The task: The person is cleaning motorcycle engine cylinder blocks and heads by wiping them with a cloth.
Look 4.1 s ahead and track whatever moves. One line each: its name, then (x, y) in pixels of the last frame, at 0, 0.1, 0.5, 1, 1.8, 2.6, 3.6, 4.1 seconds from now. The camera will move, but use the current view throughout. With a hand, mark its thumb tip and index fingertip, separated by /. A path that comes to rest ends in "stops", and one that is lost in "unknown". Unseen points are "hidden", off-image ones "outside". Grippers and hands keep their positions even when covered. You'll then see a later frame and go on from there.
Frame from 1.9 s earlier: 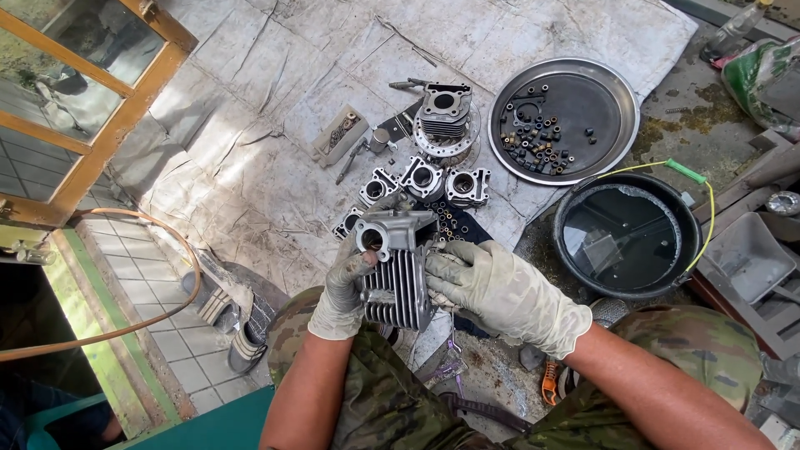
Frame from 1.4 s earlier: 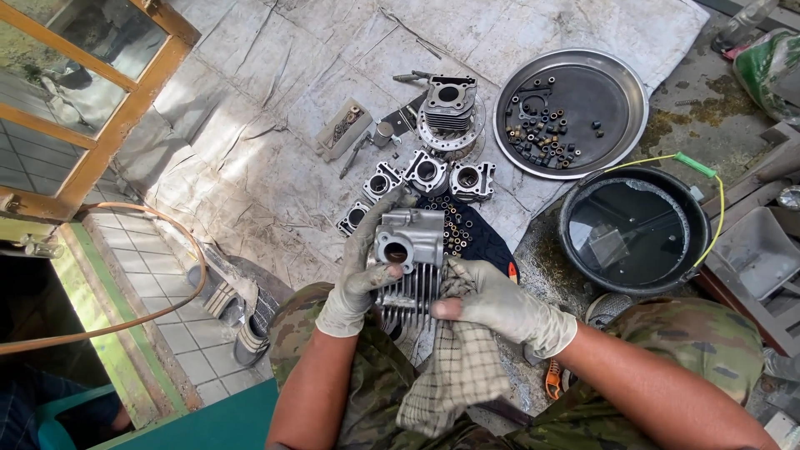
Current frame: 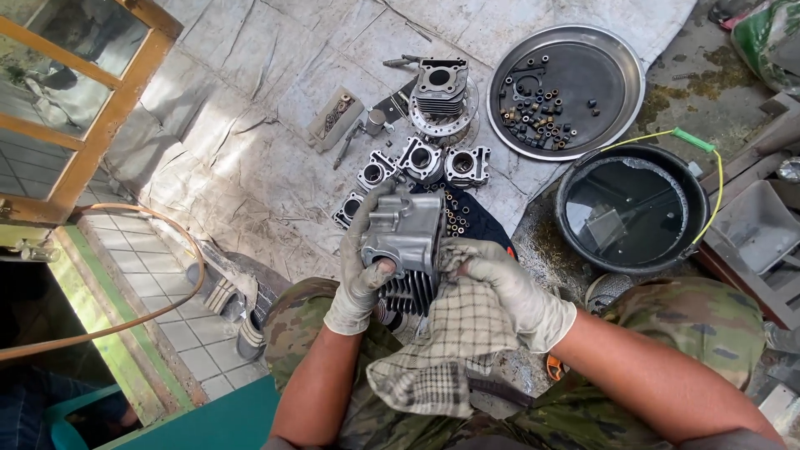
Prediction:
finned aluminium cylinder head: (405, 247) (402, 246) (420, 239) (411, 216) (456, 225) (413, 222) (401, 212) (407, 205)
checkered cloth: (448, 337) (455, 343) (488, 267) (449, 358) (483, 192) (596, 160) (489, 211) (455, 228)
left hand: (395, 276)/(387, 184) (392, 237)/(401, 183) (412, 221)/(393, 189) (389, 209)/(362, 180) (463, 257)/(435, 182) (429, 247)/(366, 178) (447, 250)/(368, 184) (437, 241)/(397, 198)
right hand: (449, 276)/(432, 256) (452, 291)/(425, 257) (495, 249)/(470, 203) (467, 322)/(419, 284) (503, 174)/(490, 172) (639, 142)/(643, 168) (523, 201)/(505, 162) (460, 251)/(427, 234)

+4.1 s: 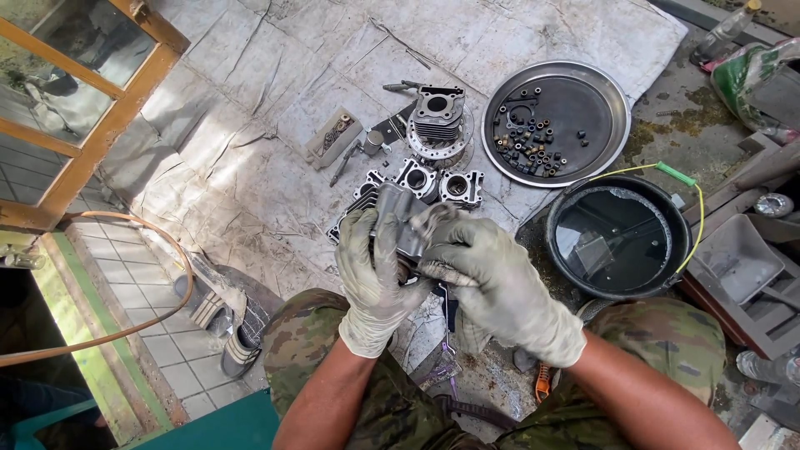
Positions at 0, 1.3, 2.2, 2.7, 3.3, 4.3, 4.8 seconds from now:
finned aluminium cylinder head: (402, 228) (417, 235) (277, 260) (241, 285) (270, 256) (318, 246) (340, 232)
checkered cloth: (448, 250) (475, 303) (448, 288) (408, 302) stops
small grey sandpaper piece: (525, 359) (525, 359) (525, 359) (525, 359) (525, 359) (529, 337) (513, 324)
left hand: (430, 263)/(393, 221) (447, 266)/(406, 221) (289, 259)/(212, 241) (246, 289)/(191, 268) (275, 264)/(223, 230) (327, 254)/(275, 216) (351, 248)/(293, 202)
right hand: (453, 274)/(421, 256) (483, 237)/(469, 229) (418, 264)/(415, 254) (485, 321)/(485, 321) (541, 358)/(544, 352) (530, 337)/(540, 344) (539, 336)/(537, 336)

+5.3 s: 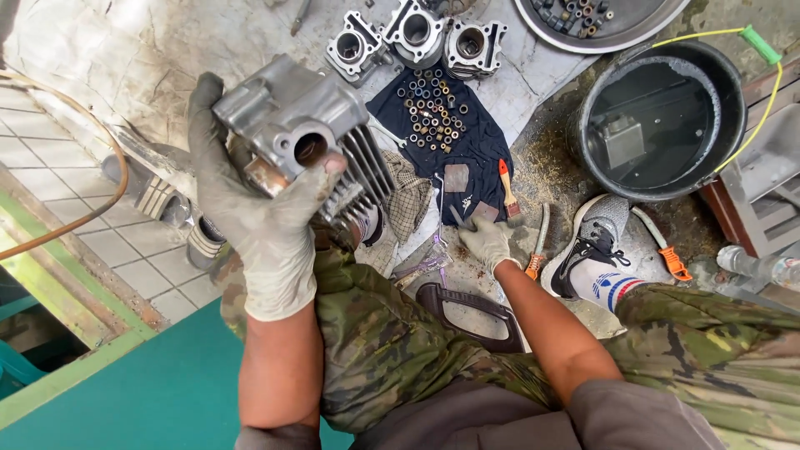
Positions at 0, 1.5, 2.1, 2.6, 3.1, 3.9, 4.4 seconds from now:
finned aluminium cylinder head: (306, 140) (358, 327) (365, 325) (376, 322) (381, 323) (376, 314) (373, 325)
small grey sandpaper piece: (461, 220) outside outside outside outside outside outside
left hand: (330, 171)/(211, 82) (432, 363)/(313, 338) (439, 358)/(316, 332) (442, 341)/(307, 344) (453, 349)/(322, 329) (443, 337)/(331, 327) (418, 357)/(321, 339)
right hand: (461, 230)/(463, 235) (423, 356)/(408, 331) (461, 343)/(437, 322) (519, 324)/(529, 314) (517, 386)/(496, 342) (467, 355)/(432, 321) (457, 409)/(410, 386)

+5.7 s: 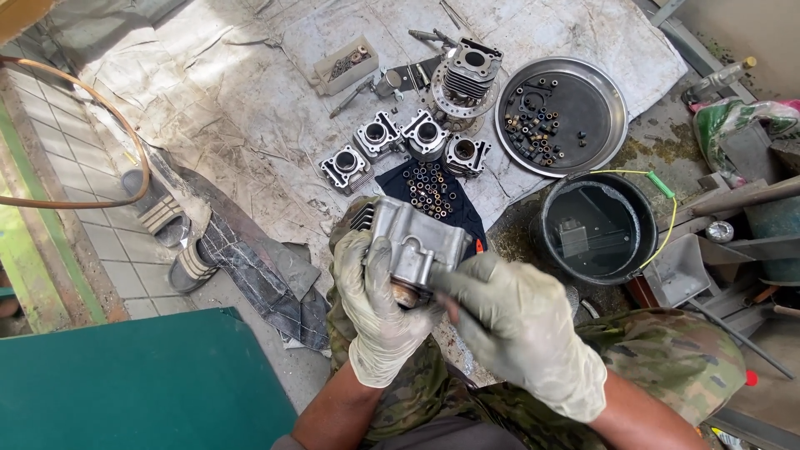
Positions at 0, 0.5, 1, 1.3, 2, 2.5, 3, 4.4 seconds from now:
small grey sandpaper piece: (439, 285) (445, 283) (453, 274) (452, 274) (431, 323) (469, 278) (460, 282) (451, 278)
left hand: (449, 284)/(379, 247) (459, 286)/(380, 246) (455, 279)/(387, 249) (460, 295)/(384, 245) (450, 319)/(382, 256) (458, 292)/(389, 249) (460, 299)/(404, 255) (455, 276)/(391, 246)
right hand: (445, 294)/(438, 274) (457, 289)/(445, 274) (457, 277)/(451, 248) (467, 284)/(456, 254) (445, 331)/(429, 324) (493, 288)/(470, 264) (480, 312)/(459, 268) (475, 312)/(447, 261)

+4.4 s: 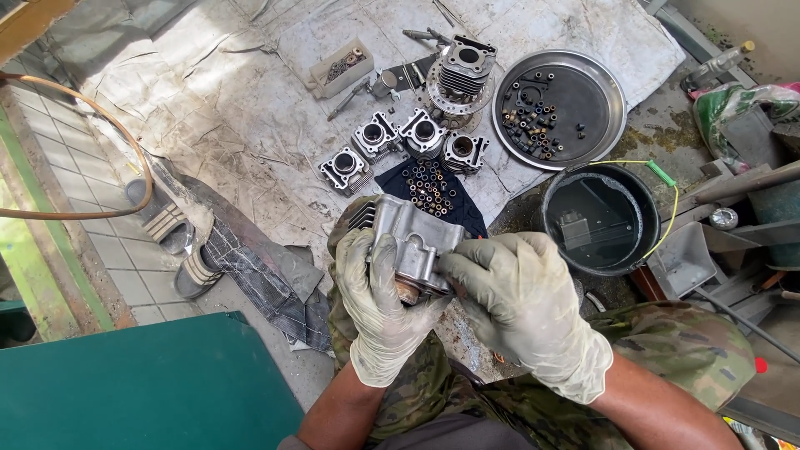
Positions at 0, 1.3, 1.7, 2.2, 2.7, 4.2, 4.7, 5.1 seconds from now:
small grey sandpaper piece: (446, 273) (433, 298) (445, 277) (435, 292) (445, 267) (409, 276) (411, 271) (430, 263)
left hand: (450, 270)/(385, 243) (454, 280)/(381, 252) (457, 286)/(386, 254) (449, 283)/(383, 259) (449, 298)/(385, 249) (404, 293)/(371, 256) (424, 298)/(373, 253) (461, 305)/(381, 258)
right hand: (472, 305)/(441, 256) (463, 289)/(425, 297) (469, 274)/(444, 265) (474, 297)/(433, 279) (451, 278)/(442, 250) (445, 266)/(410, 255) (446, 281)/(408, 268) (461, 271)/(431, 247)

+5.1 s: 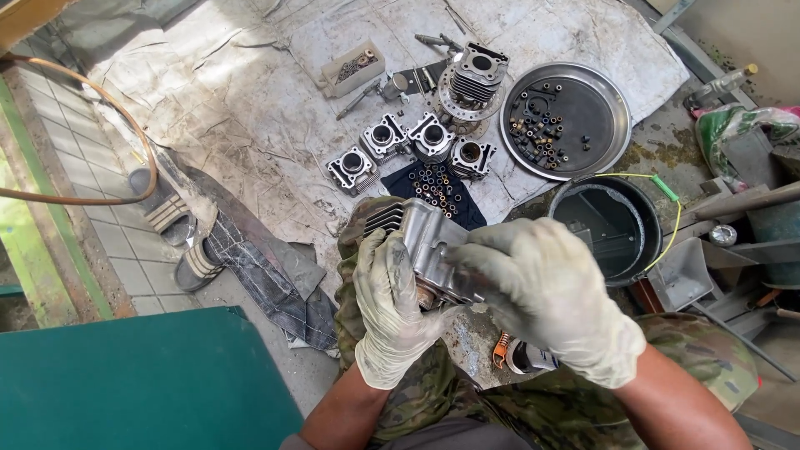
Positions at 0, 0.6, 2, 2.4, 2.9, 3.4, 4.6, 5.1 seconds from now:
finned aluminium cylinder head: (424, 250) (432, 247) (429, 250) (431, 262) (402, 268) (409, 266) (421, 265) (431, 266)
small grey sandpaper piece: (451, 262) (482, 263) (463, 265) (492, 231) (429, 257) (436, 287) (446, 271) (450, 270)
left hand: (477, 305)/(402, 255) (480, 303)/(404, 251) (470, 306)/(412, 242) (460, 324)/(381, 256) (344, 221)/(423, 215) (427, 318)/(370, 230) (446, 297)/(390, 227) (450, 312)/(396, 235)
right hand: (480, 272)/(454, 246) (503, 273)/(476, 244) (501, 273)/(464, 254) (510, 239)/(490, 219) (449, 264)/(420, 240) (459, 290)/(433, 279) (447, 266)/(449, 256) (477, 276)/(455, 258)

